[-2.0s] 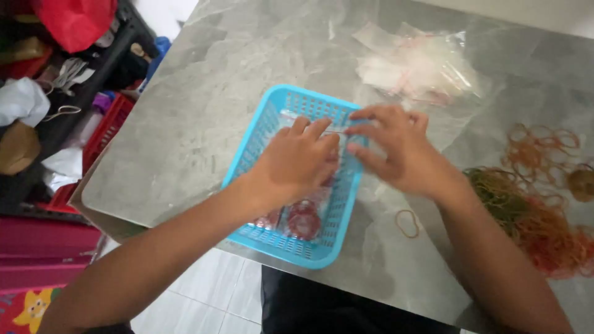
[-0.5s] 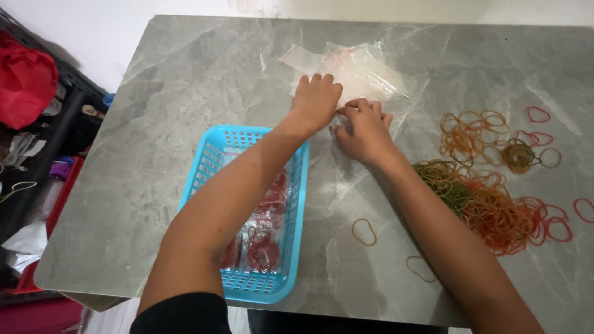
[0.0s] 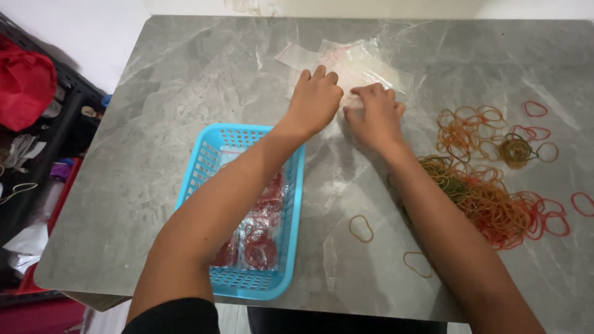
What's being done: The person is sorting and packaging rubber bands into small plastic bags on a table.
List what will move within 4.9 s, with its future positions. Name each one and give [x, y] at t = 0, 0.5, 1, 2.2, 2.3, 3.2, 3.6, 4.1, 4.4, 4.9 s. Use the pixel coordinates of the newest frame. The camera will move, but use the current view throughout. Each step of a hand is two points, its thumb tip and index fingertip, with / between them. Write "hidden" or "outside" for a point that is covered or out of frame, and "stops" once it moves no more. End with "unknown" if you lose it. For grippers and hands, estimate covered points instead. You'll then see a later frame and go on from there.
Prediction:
small clear zip bag: [351, 95] [356, 94] [363, 96] [447, 198] [440, 195] [392, 199] [375, 191] [378, 184] [401, 201] [406, 202]
left hand: [331, 95]/[332, 99] [360, 96]/[356, 76] [361, 96]/[354, 103] [428, 197]/[424, 207] [423, 191]/[422, 198] [397, 218]/[405, 174] [389, 193]/[375, 156] [399, 203]/[381, 161] [417, 229]/[416, 181] [412, 225]/[414, 183]
right hand: [346, 112]/[352, 95] [364, 90]/[363, 93] [376, 88]/[369, 83] [451, 194]/[440, 197] [447, 194]/[437, 195] [405, 202]/[395, 201] [417, 225]/[379, 192] [421, 198]/[416, 163] [411, 202]/[408, 198] [418, 200]/[414, 205]

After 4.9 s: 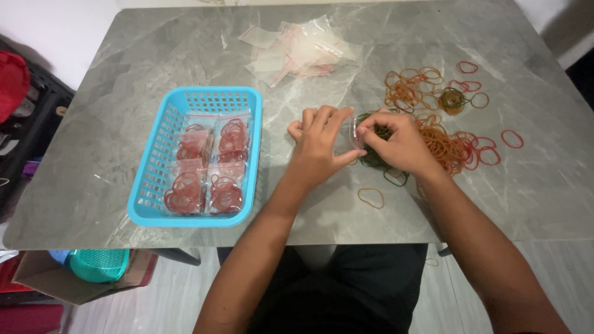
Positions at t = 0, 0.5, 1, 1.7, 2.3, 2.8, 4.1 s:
small clear zip bag: [349, 133] [349, 130] [348, 125] [348, 130] [347, 128] [342, 119] [350, 103]
left hand: [358, 156]/[352, 111] [364, 152]/[357, 109] [356, 141]/[350, 106] [355, 142]/[352, 109] [356, 140]/[355, 108] [357, 136]/[345, 103] [345, 122]/[347, 125]
right hand: [359, 129]/[356, 134] [362, 129]/[361, 127] [363, 126]/[357, 124] [357, 138]/[352, 127] [351, 142]/[351, 119] [351, 148]/[350, 121] [368, 122]/[356, 107]

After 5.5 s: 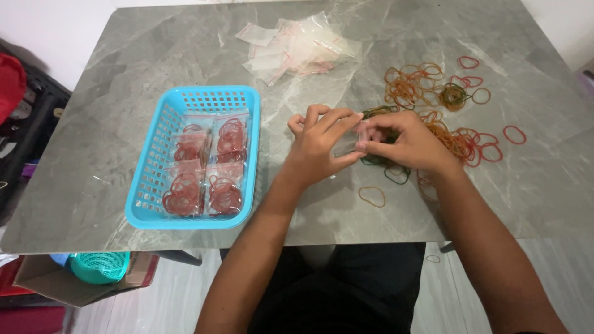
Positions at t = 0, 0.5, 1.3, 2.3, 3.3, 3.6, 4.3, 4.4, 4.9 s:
small clear zip bag: [355, 136] [357, 131] [358, 131] [354, 114] [372, 112] stops
tan rubber band: hidden hidden hidden hidden [438, 93] [417, 103] [388, 98] [387, 99] [380, 110]
left hand: [359, 153]/[359, 118] [338, 146]/[348, 105] [365, 151]/[359, 108] [373, 130]/[352, 96] [392, 131]/[373, 91] [391, 129]/[374, 92] [384, 123]/[370, 91] stops
right hand: [360, 148]/[363, 141] [368, 145]/[365, 121] [366, 145]/[358, 122] [429, 117]/[425, 113] [447, 100]/[449, 95] [428, 104]/[432, 98] [400, 104]/[403, 105] [398, 106]/[401, 107] [395, 105]/[398, 105]

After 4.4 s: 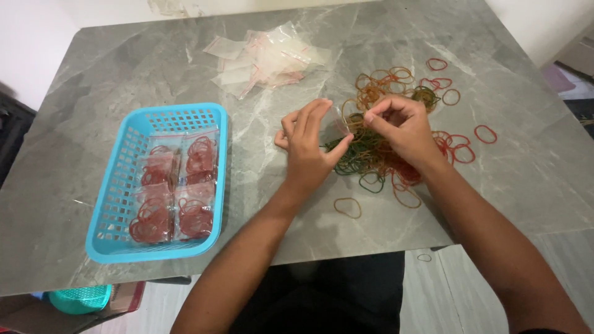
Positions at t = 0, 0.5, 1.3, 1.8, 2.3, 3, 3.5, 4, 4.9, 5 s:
small clear zip bag: [332, 122] [335, 123] [310, 116] [317, 118] [329, 121] [293, 108] [292, 109] [289, 108] [313, 119] [313, 119]
tan rubber band: [353, 109] [347, 121] [308, 123] hidden hidden hidden hidden hidden hidden hidden
tan rubber band: hidden hidden hidden [370, 107] [348, 113] hidden hidden hidden hidden hidden
tan rubber band: [319, 167] [319, 167] [319, 167] [319, 167] [319, 167] [319, 167] [315, 167] [324, 144] [341, 100] [337, 102]
left hand: [351, 135]/[331, 105] [355, 138]/[333, 102] [338, 128]/[305, 93] [337, 129]/[315, 98] [346, 135]/[331, 103] [318, 114]/[282, 88] [319, 115]/[283, 83] [316, 114]/[281, 85] [336, 135]/[315, 99] [335, 134]/[314, 99]
right hand: [365, 117]/[367, 117] [361, 116]/[364, 116] [364, 124]/[366, 120] [376, 107]/[375, 103] [360, 113]/[359, 109] [356, 124]/[358, 117] [322, 183]/[326, 171] [335, 144]/[339, 141] [348, 95]/[350, 88] [344, 99]/[347, 92]

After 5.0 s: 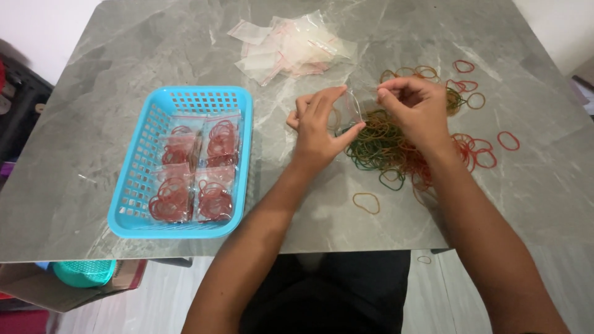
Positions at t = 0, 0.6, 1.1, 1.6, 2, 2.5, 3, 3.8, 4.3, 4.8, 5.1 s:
small clear zip bag: [343, 109] [347, 114] [332, 107] [331, 108] [335, 107] [338, 109] [344, 113] [349, 115] [339, 109] stops
tan rubber band: [366, 95] [351, 109] hidden hidden hidden hidden hidden hidden hidden hidden hidden
tan rubber band: hidden hidden hidden hidden hidden [392, 112] [385, 111] [358, 111] hidden hidden hidden
left hand: [364, 127]/[348, 89] [365, 131]/[350, 91] [356, 116]/[328, 84] [356, 115]/[329, 85] [359, 117]/[332, 86] [360, 122]/[338, 86] [362, 127]/[350, 93] [368, 133]/[352, 92] [361, 121]/[336, 87] stops
right hand: [376, 92]/[379, 85] [361, 106]/[364, 92] [377, 102]/[378, 95] [388, 129]/[390, 127] [390, 134]/[392, 129] [400, 108]/[402, 111] [389, 106]/[394, 102] [370, 109]/[376, 109] [384, 120]/[385, 119] [392, 109]/[391, 104] [395, 99]/[396, 93]

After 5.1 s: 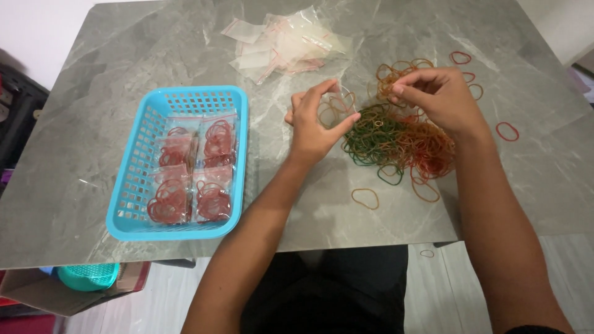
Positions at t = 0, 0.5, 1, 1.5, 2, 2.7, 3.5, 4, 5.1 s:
tan rubber band: [386, 92] [365, 100] [356, 104] hidden hidden hidden hidden hidden hidden
tan rubber band: hidden hidden hidden hidden hidden [390, 100] [384, 92] [365, 97] hidden
left hand: [359, 117]/[335, 81] [361, 124]/[346, 85] [362, 127]/[347, 86] [356, 119]/[334, 82] [352, 114]/[327, 82] [358, 119]/[333, 81] [361, 117]/[342, 80] [366, 126]/[347, 82] [355, 123]/[350, 86]
right hand: [391, 92]/[392, 87] [377, 101]/[377, 95] [367, 99]/[370, 93] [401, 107]/[396, 99] [405, 112]/[402, 106] [400, 100]/[400, 96] [390, 83]/[393, 85] [378, 85]/[380, 85] [366, 108]/[347, 110]

